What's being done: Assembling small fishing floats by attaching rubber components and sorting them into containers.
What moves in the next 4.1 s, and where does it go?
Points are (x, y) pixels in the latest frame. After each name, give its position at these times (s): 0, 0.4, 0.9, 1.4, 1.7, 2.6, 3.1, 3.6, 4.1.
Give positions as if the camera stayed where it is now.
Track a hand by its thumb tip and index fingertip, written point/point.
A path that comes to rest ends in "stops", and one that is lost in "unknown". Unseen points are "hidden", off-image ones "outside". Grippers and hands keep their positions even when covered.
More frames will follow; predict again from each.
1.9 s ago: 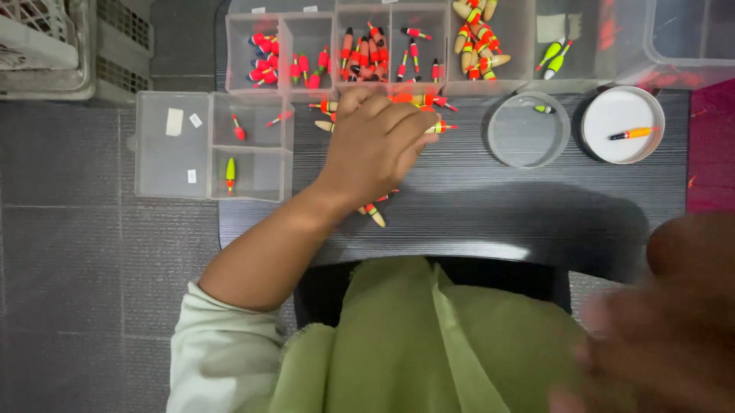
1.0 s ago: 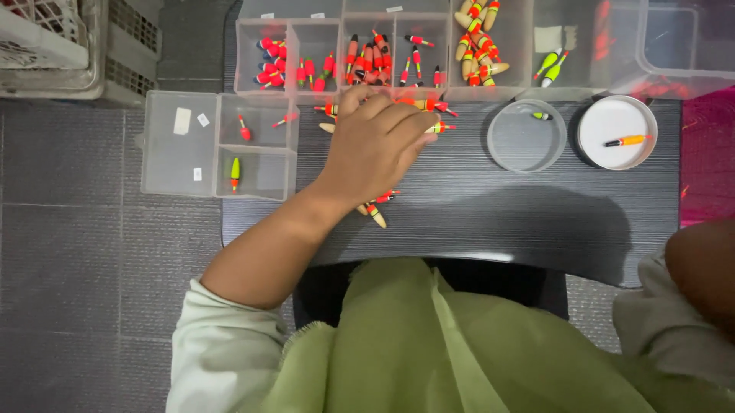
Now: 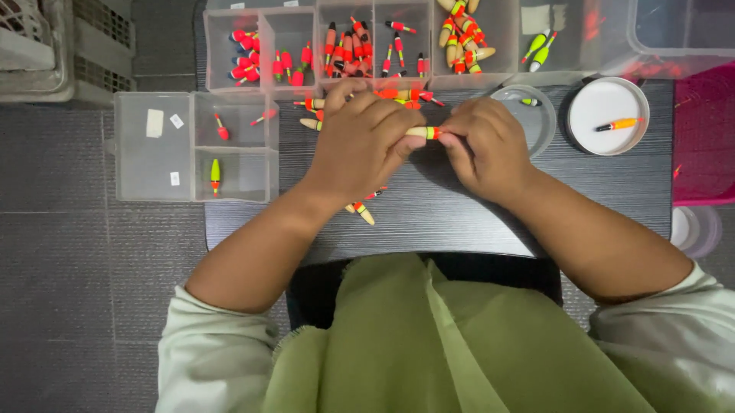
round red and blue float: hidden hidden (409, 109) (415, 122) (424, 124) (430, 127) stops
left hand: (426, 139)/(420, 117) (422, 132)/(416, 122) (416, 121)/(411, 83) (416, 127)/(414, 113) (405, 125)/(409, 114) (411, 130)/(413, 120) stops
right hand: (440, 134)/(445, 128) (438, 133)/(444, 129) (464, 98)/(458, 83) (424, 129)/(429, 113) (426, 127)/(435, 116) (422, 136)/(438, 113) (426, 134)/(438, 123) stops

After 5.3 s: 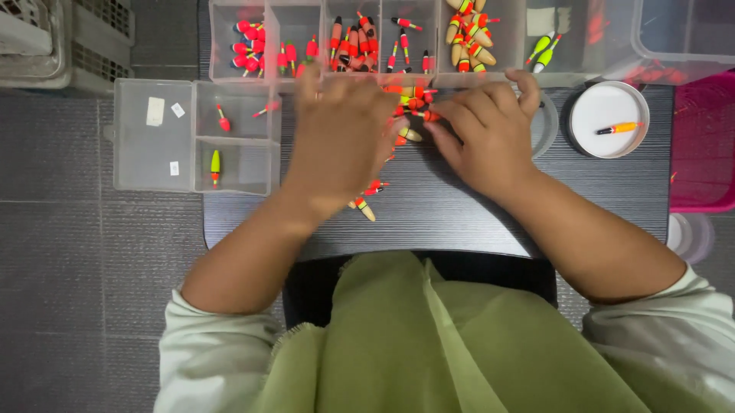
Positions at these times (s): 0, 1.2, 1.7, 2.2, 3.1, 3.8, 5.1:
orange oval float: (430, 116) (442, 127) (441, 130) (440, 129) (441, 129) (673, 27) hidden
tan float with yellow and red bands: (410, 134) (410, 134) (410, 134) (410, 134) (410, 134) (410, 134) (439, 120)
left hand: (398, 120)/(392, 94) (419, 133)/(421, 125) (419, 135)/(422, 127) (421, 135)/(425, 123) (420, 134)/(426, 120) (397, 132)/(407, 112) (411, 126)/(416, 116)
right hand: (431, 120)/(437, 106) (433, 128)/(444, 120) (433, 138)/(440, 116) (429, 140)/(439, 113) (433, 134)/(441, 117) (635, 27)/(664, 12) (430, 128)/(444, 103)

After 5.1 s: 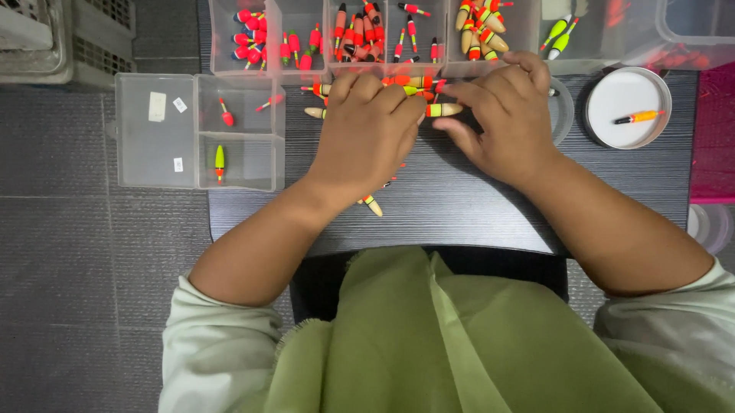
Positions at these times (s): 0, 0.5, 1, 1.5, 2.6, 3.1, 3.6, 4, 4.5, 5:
small red float: hidden hidden hidden hidden (439, 87) (438, 94) (440, 103) (434, 118) (444, 119) (446, 117)
left hand: (415, 117)/(419, 106) (418, 118)/(423, 106) (418, 120)/(423, 108) (417, 122)/(422, 110) (420, 113)/(424, 86) (414, 110)/(421, 72) (418, 113)/(422, 91) (423, 122)/(425, 111) (423, 124)/(432, 110) (429, 116)/(432, 111)
right hand: (434, 118)/(449, 92) (442, 117)/(456, 105) (442, 119)/(454, 103) (441, 120)/(454, 105) (453, 101)/(464, 94) (449, 96)/(444, 82) (452, 97)/(449, 88) (437, 112)/(441, 110) (436, 116)/(451, 114) (439, 113)/(454, 111)

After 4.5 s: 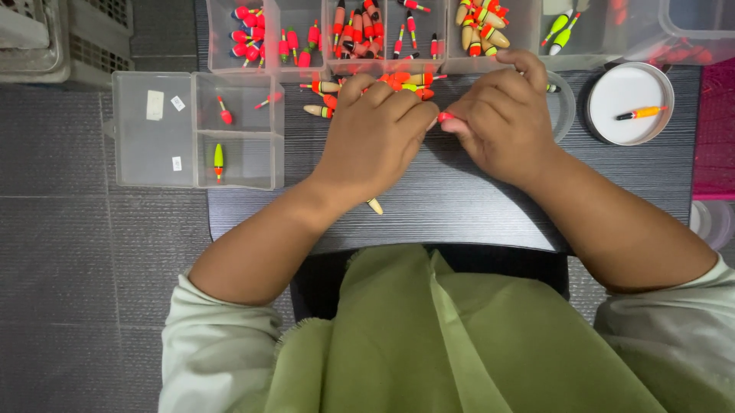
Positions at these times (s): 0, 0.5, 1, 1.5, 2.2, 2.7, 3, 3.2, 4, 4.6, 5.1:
small red float: (444, 117) (446, 115) (446, 117) hidden hidden (243, 92) stops
orange oval float: hidden hidden hidden hidden (428, 109) (445, 90) (449, 92) (448, 98) stops
left hand: (423, 122)/(433, 108) (429, 114)/(433, 110) (434, 118)/(433, 110) (371, 104)/(382, 96) (309, 81)/(310, 42) (423, 97)/(426, 76) (425, 98)/(431, 89) (425, 104)/(430, 94) (434, 110)/(437, 98) stops
right hand: (436, 114)/(451, 112) (439, 111)/(455, 109) (442, 111)/(457, 112) (437, 115)/(436, 88) (432, 112)/(432, 91) (444, 90)/(448, 78) (436, 97)/(447, 84) (435, 104)/(446, 84) (444, 104)/(455, 98) (437, 111)/(451, 86) (438, 107)/(448, 90)

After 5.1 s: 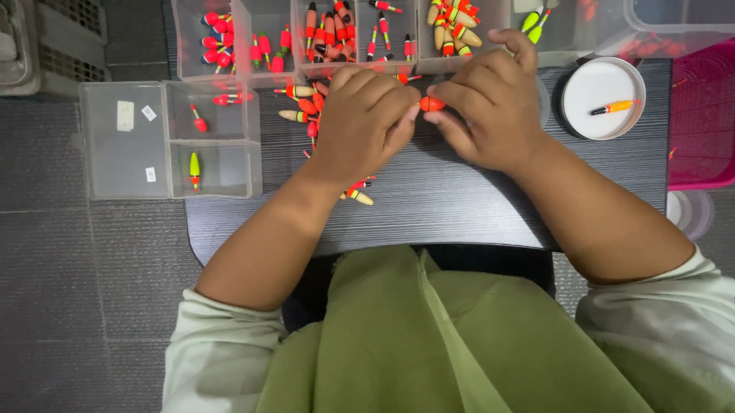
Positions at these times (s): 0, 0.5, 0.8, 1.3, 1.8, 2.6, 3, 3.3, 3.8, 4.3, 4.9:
orange oval float: (432, 104) (506, 67) (542, 49) (635, 2) stops
left hand: (416, 107)/(416, 100) (377, 103)/(374, 95) (372, 109)/(375, 90) (416, 108)/(420, 89) (424, 110)/(419, 93) (426, 110)/(423, 93) (423, 110)/(423, 92) (424, 107)/(419, 94) (423, 108)/(420, 95) (412, 96)/(411, 80) (367, 72)/(367, 35)
right hand: (422, 110)/(431, 92) outside outside (436, 113)/(443, 87) (437, 109)/(439, 98) (443, 104)/(449, 103) (444, 105)/(449, 101) (445, 105)/(448, 100) (445, 103)/(449, 99) (438, 99)/(444, 86) (425, 123)/(412, 95)

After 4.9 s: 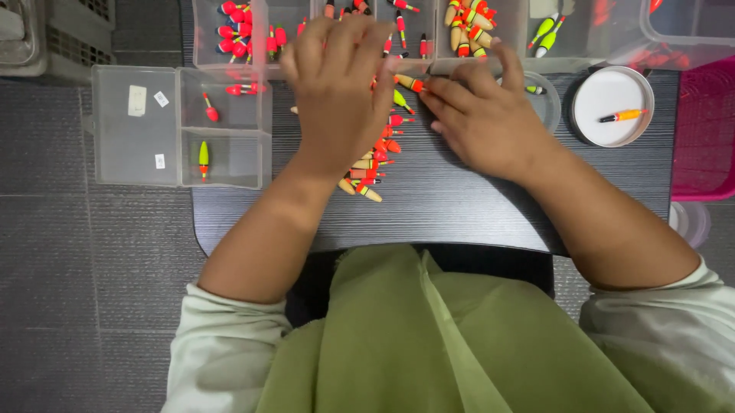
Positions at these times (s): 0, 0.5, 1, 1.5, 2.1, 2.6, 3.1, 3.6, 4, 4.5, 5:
tan float with wide red band: (409, 83) (430, 109) (437, 110) (441, 108) (443, 110) (446, 107) (449, 105) (449, 100) hidden hidden hidden
neon green float: (401, 100) (401, 100) (401, 100) (401, 100) (401, 100) (401, 100) (401, 100) (401, 100) (414, 93) (421, 95) (439, 105)
left hand: (383, 65)/(386, 27) (436, 103)/(421, 101) (449, 120)/(437, 100) (445, 114)/(443, 95) (449, 117)/(442, 94) (444, 109)/(438, 95) (447, 107)/(434, 94) (443, 102)/(440, 77) (405, 91)/(411, 72) (411, 99)/(411, 79) (441, 106)/(437, 90)
right hand: (436, 120)/(425, 91) (454, 100)/(447, 106) (454, 108)/(459, 105) (456, 103)/(466, 111) (456, 106)/(462, 107) (459, 105)/(464, 105) (461, 102)/(466, 105) (464, 100)/(469, 100) (507, 50)/(514, 4) (453, 90)/(450, 70) (450, 105)/(450, 100)

